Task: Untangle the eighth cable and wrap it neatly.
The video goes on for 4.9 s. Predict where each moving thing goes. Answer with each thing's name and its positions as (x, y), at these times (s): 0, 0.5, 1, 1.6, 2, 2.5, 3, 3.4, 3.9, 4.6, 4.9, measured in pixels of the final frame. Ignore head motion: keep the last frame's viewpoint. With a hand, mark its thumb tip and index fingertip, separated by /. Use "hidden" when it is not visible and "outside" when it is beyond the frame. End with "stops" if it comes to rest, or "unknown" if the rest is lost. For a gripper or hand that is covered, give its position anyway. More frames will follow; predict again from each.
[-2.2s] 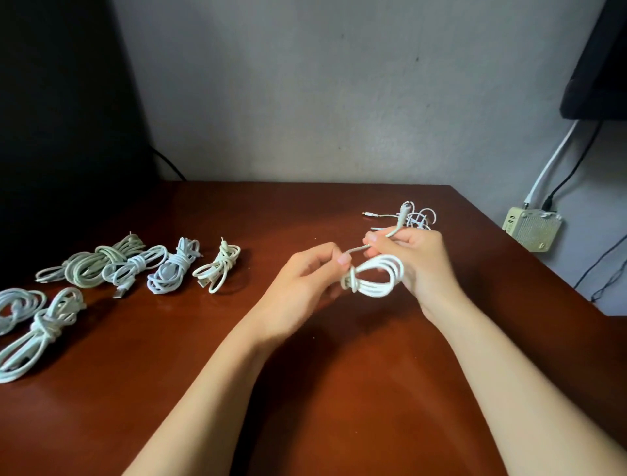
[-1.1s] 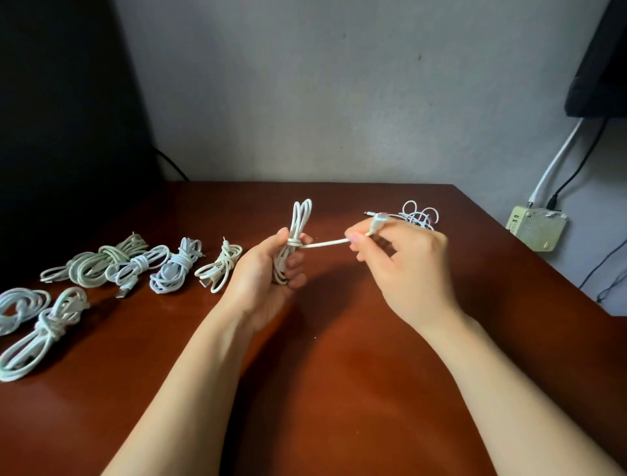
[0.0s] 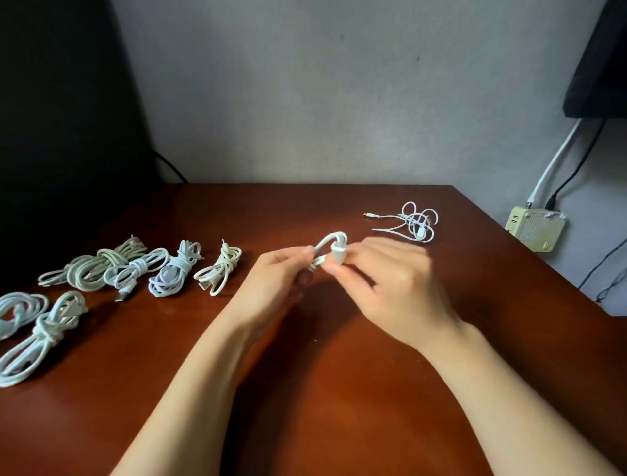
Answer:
thick off-white charging cable: (319, 259) (360, 290) (337, 251) (313, 253) (333, 248) (347, 270) (344, 246) (347, 247) (345, 251) (339, 264) (330, 258)
left hand: (317, 251)/(326, 273) (366, 291)/(360, 310) (325, 243)/(343, 266) (311, 238)/(327, 250) (326, 255)/(343, 250) (348, 271)/(361, 273) (333, 253)/(339, 236) (318, 232)/(338, 234) (316, 232)/(336, 242) (334, 267)/(327, 253) (334, 266)/(329, 246)
right hand: (333, 249)/(336, 254) (355, 234)/(363, 244) (359, 249)/(354, 246) (324, 263)/(334, 270) (319, 263)/(327, 261) (338, 243)/(346, 252) (366, 217)/(368, 228) (370, 213)/(374, 235) (368, 214)/(371, 239) (341, 242)/(342, 249) (344, 239)/(339, 242)

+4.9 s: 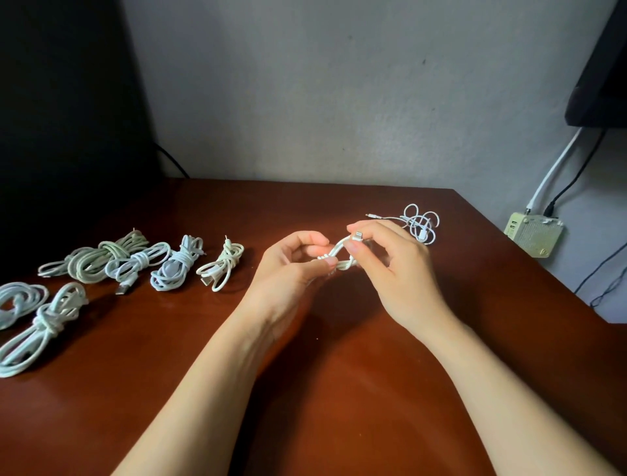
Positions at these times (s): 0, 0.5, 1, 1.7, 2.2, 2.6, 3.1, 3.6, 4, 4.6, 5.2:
thick off-white charging cable: (335, 257) (337, 247) (342, 248) (346, 250) (358, 249) (357, 251) (361, 246) (361, 248) (354, 259) (352, 267) (270, 284)
left hand: (338, 266)/(334, 245) (337, 248)/(328, 228) (347, 254)/(333, 233) (344, 250)/(336, 233) (352, 255)/(356, 271) (349, 259)/(366, 260) (354, 251)/(370, 263) (355, 252)/(370, 268) (359, 276)/(371, 282) (360, 294)/(346, 271) (255, 317)/(257, 290)
right hand: (350, 238)/(344, 242) (356, 228)/(350, 239) (346, 241)/(347, 266) (353, 227)/(368, 218) (364, 230)/(363, 208) (364, 231)/(355, 215) (366, 227)/(357, 211) (369, 232)/(357, 215) (366, 229)/(360, 210) (366, 251)/(357, 231) (294, 261)/(286, 259)

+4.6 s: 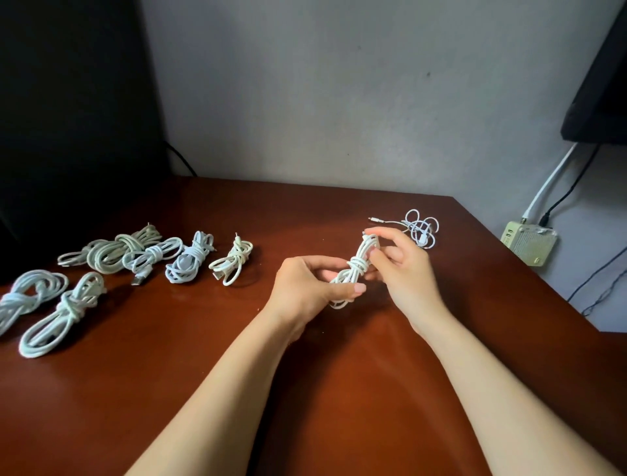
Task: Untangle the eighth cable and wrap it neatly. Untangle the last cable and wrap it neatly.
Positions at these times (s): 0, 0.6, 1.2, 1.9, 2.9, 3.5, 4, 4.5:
thick off-white charging cable: (357, 266) (281, 280) (124, 303) (127, 299) (132, 315) stops
thin white charging cable: (415, 229) (415, 229) (415, 229) (415, 229) (415, 229) (372, 247) (375, 249) (401, 235)
left hand: (364, 292)/(351, 270) (267, 309)/(270, 284) (110, 352)/(127, 308) (129, 301)/(137, 254) (353, 263)/(368, 247) (365, 248)/(359, 268) (305, 215)/(314, 247) (280, 223)/(293, 247)
right hand: (370, 252)/(362, 233) (303, 259)/(296, 256) (115, 306)/(131, 284) (121, 345)/(119, 310) (396, 255)/(402, 240) (379, 256)/(381, 237) (400, 237)/(393, 221) (448, 222)/(432, 208)

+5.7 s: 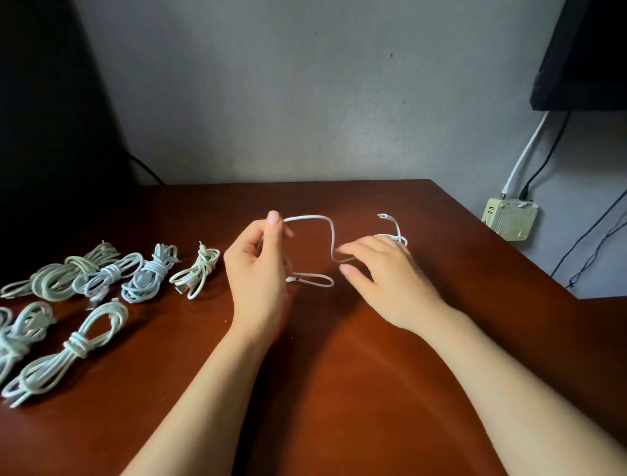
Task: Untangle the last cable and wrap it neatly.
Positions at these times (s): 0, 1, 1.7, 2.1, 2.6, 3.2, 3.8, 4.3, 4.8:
thin white charging cable: (335, 253) (376, 249) (342, 244) (343, 253) (364, 254) (351, 247) (328, 263) (347, 269) (386, 245)
left hand: (274, 211)/(292, 242) (280, 221)/(295, 249) (338, 246)/(343, 254) (305, 232)/(307, 239) (316, 235)/(317, 245) (289, 237)/(298, 233) (293, 235)/(301, 234) (297, 244)/(289, 222) (342, 258)/(321, 251)
right hand: (342, 263)/(335, 243) (412, 253)/(400, 220) (352, 240)/(336, 230) (370, 228)/(361, 217) (396, 230)/(393, 223) (404, 232)/(408, 220) (338, 251)/(342, 218) (357, 247)/(359, 258) (404, 218)/(395, 224)

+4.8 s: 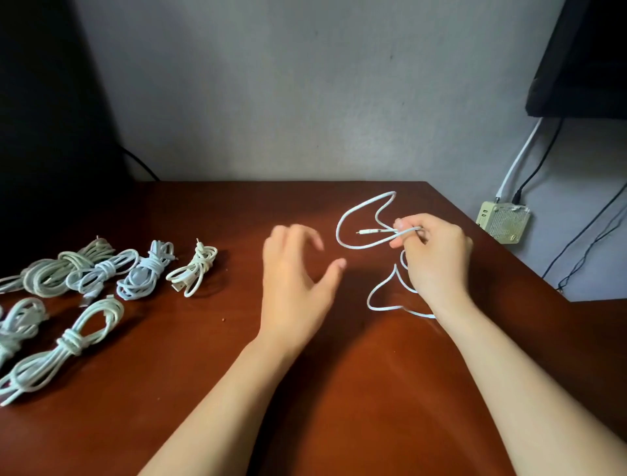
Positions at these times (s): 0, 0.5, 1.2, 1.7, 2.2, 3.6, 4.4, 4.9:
thin white charging cable: (384, 245) (398, 237) (333, 271) (335, 266) (324, 275) (357, 251) (330, 286) (323, 345)
left hand: (341, 257)/(321, 250) (415, 322)/(410, 303) (253, 220)/(240, 213) (259, 219)/(254, 223) (268, 220)/(265, 222) (328, 238)/(329, 255) (203, 213)/(239, 229) (275, 208)/(322, 232)
right hand: (403, 219)/(394, 225) (413, 213)/(401, 227) (350, 254)/(343, 256) (388, 247)/(386, 247) (362, 292)/(338, 261) (383, 229)/(379, 258) (337, 264)/(358, 256) (342, 242)/(341, 259)

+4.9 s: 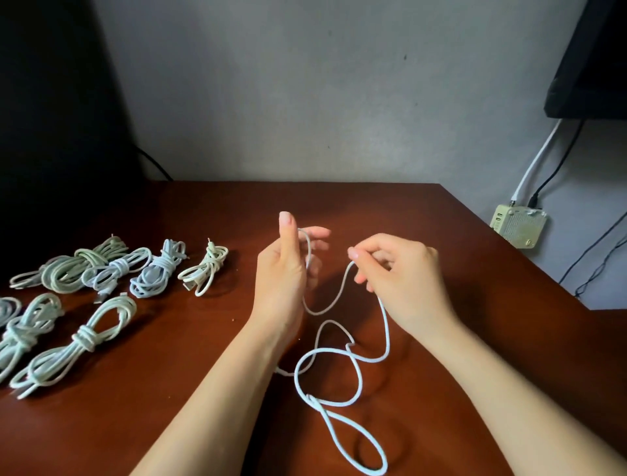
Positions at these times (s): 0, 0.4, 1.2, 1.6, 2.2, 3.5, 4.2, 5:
thin white charging cable: (333, 348) (340, 346) (310, 329) (310, 327) (309, 306) (309, 288) (312, 288) (344, 281)
left hand: (286, 209)/(333, 235) (327, 231)/(356, 275) (278, 205)/(309, 234) (323, 241)/(338, 234) (293, 226)/(303, 204) (285, 217)/(307, 204) (306, 237)/(321, 213) (341, 255)/(364, 271)
right hand: (354, 245)/(351, 262) (343, 247)/(341, 249) (330, 268)/(325, 293) (321, 276)/(318, 297) (304, 302)/(300, 309) (362, 288)/(331, 276) (323, 283)/(319, 282) (353, 252)/(358, 267)

